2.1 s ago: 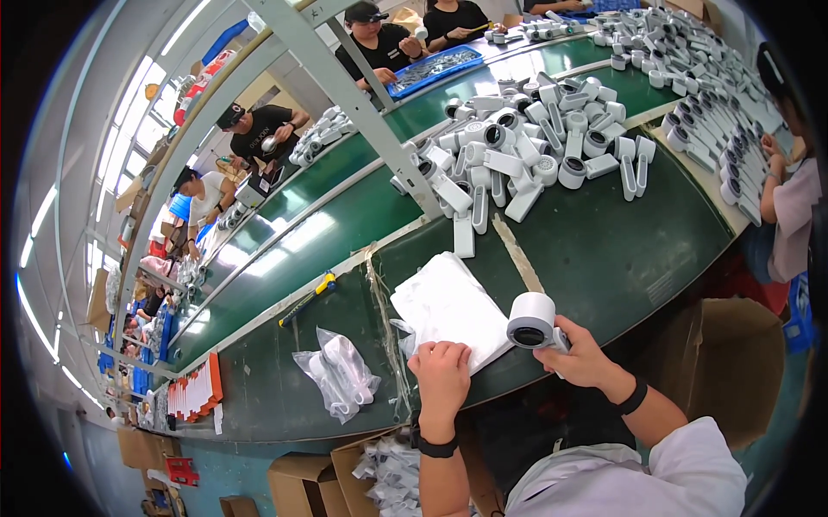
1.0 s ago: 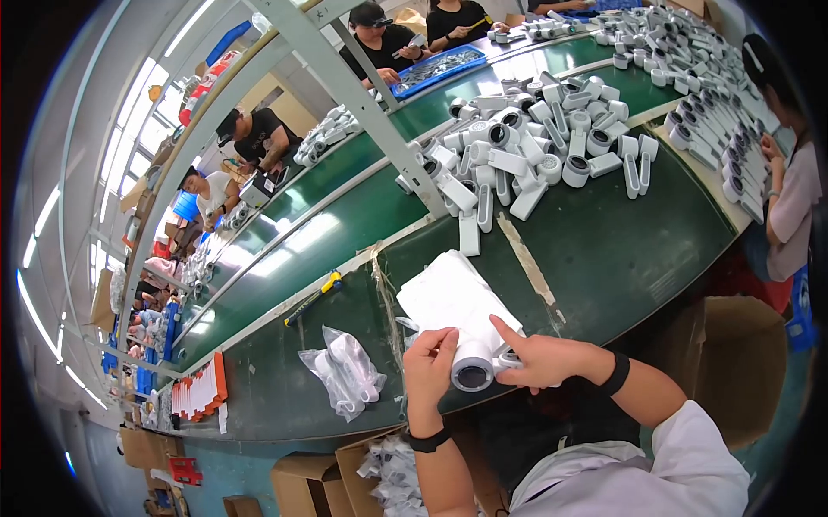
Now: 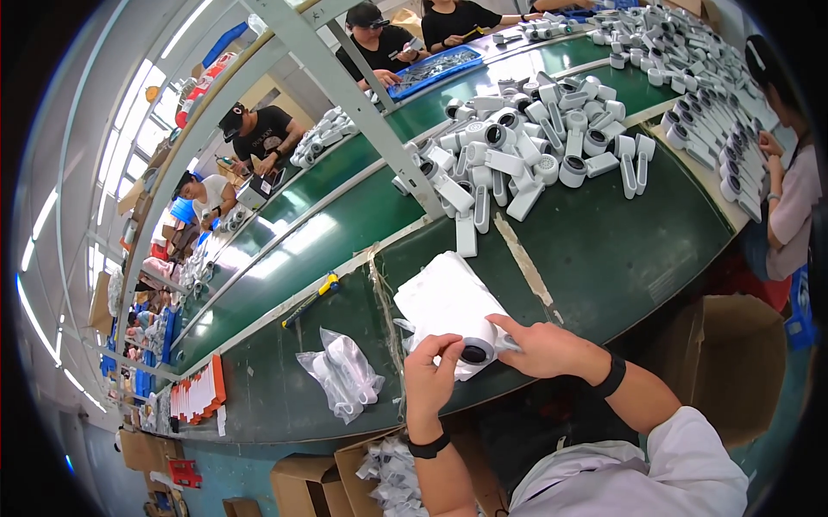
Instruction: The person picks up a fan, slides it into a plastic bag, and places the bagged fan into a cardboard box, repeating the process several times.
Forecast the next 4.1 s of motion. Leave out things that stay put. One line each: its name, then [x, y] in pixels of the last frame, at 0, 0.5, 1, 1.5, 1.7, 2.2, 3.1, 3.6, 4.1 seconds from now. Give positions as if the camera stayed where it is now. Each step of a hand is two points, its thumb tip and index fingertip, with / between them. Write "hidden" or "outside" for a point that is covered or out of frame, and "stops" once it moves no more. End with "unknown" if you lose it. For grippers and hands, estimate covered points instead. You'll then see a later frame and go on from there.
white handheld fan: [485, 344] [495, 332] [480, 346] [429, 354] [403, 365] [309, 410] [318, 390] stops
clear plastic bag: [459, 323] [485, 330] [475, 340] [441, 355] [421, 365] [307, 409] [318, 393] stops
white handheld fan: [446, 186] [446, 186] [446, 186] [446, 186] [446, 186] [446, 186] [446, 186] [446, 186] [480, 166]
left hand: [462, 345]/[458, 339] [518, 377]/[523, 363] [491, 371]/[489, 348] [458, 388]/[459, 362] [425, 409]/[429, 387] [323, 422]/[319, 420] [430, 385]/[422, 380] stops
right hand: [506, 355]/[494, 314] [509, 347]/[509, 299] [500, 357]/[491, 329] [516, 365]/[510, 353] [510, 380]/[504, 369] [534, 353]/[531, 350] [539, 239]/[544, 229] [465, 203]/[479, 182] [512, 194]/[506, 182]

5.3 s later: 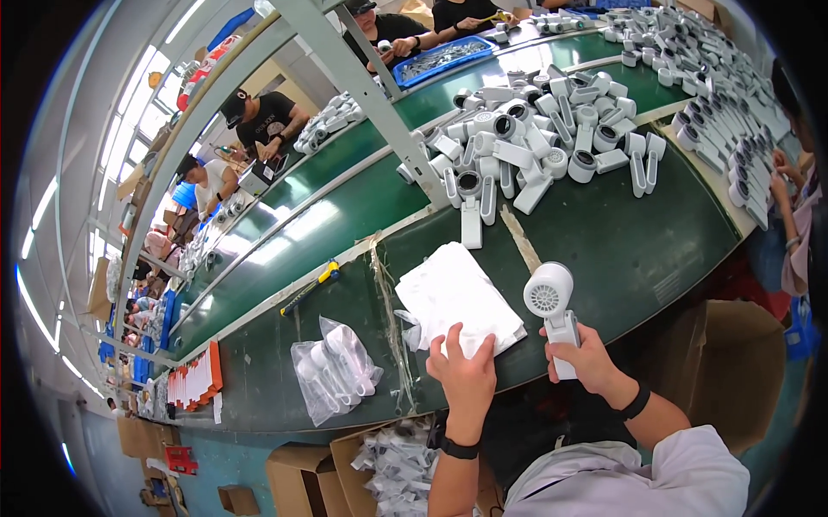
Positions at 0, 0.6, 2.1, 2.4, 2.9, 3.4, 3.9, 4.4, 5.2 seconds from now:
white handheld fan: [554, 311] [554, 315] [549, 298] [533, 374] [512, 348] [511, 320] [480, 347] [408, 385] [311, 390]
clear plastic bag: [459, 301] [459, 301] [470, 320] [468, 313] [466, 317] [511, 323] [484, 348] [429, 385] [309, 391]
left hand: [488, 349]/[485, 336] [488, 353]/[482, 346] [478, 330]/[479, 328] [483, 329]/[483, 323] [479, 338]/[478, 334] [544, 376]/[546, 369] [495, 367]/[505, 347] [433, 407]/[430, 388] [307, 394]/[291, 399]
right hand: [551, 349]/[543, 334] [550, 352]/[542, 337] [543, 337]/[544, 321] [558, 383]/[538, 331] [531, 361]/[514, 329] [526, 340]/[530, 300] [524, 355]/[512, 336] [521, 380]/[517, 372] [529, 364]/[530, 362]

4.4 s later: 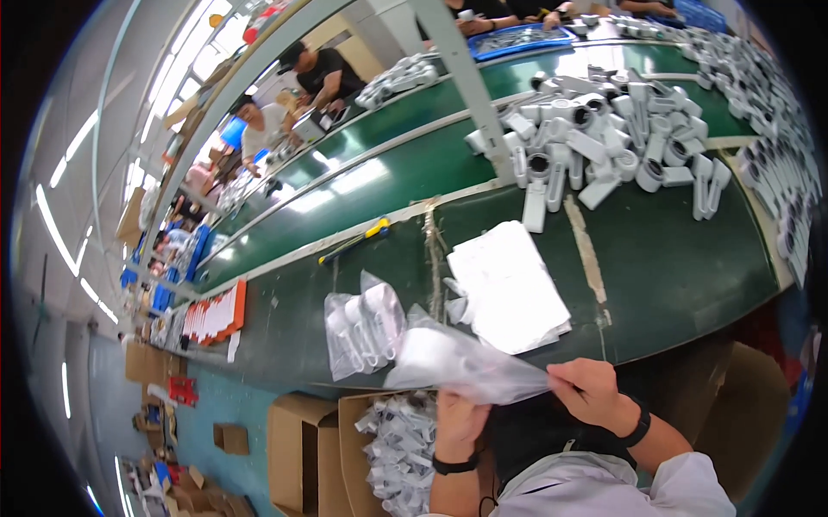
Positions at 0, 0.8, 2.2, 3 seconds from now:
white handheld fan: [442, 358] [336, 345] hidden hidden
clear plastic bag: [462, 362] [334, 345] hidden hidden
bunch of bagged fans: [364, 327] [364, 327] [359, 323] [349, 512]
left hand: [464, 386]/[464, 365] [331, 347]/[313, 351] [385, 339]/[371, 333] [365, 511]/outside
right hand: [557, 375]/[555, 366] [564, 361]/[565, 359] [570, 356]/[571, 356] [591, 340]/[592, 339]

